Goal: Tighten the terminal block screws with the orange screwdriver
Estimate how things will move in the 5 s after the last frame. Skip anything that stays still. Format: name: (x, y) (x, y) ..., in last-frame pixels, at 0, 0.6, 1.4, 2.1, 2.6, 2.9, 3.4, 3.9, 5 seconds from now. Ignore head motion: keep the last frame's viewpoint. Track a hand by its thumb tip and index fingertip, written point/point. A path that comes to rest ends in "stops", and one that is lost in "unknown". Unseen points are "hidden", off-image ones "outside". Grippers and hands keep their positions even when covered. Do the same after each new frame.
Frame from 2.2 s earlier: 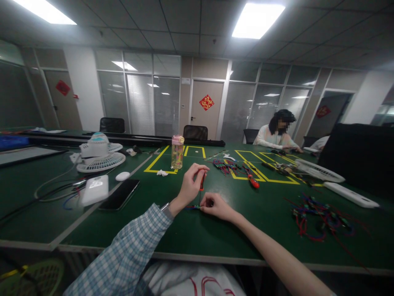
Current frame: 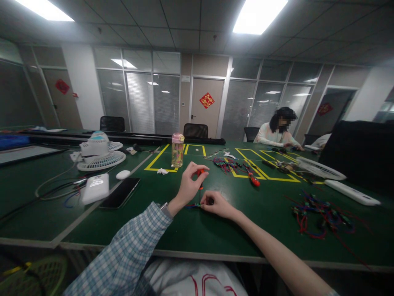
left hand: (207, 172)/(208, 170) (205, 174)/(208, 167) (204, 172)/(204, 170) (202, 172)/(204, 169) (202, 172)/(204, 169) (199, 171)/(205, 163) (197, 171)/(205, 165) (199, 171)/(205, 166) (200, 172)/(203, 166)

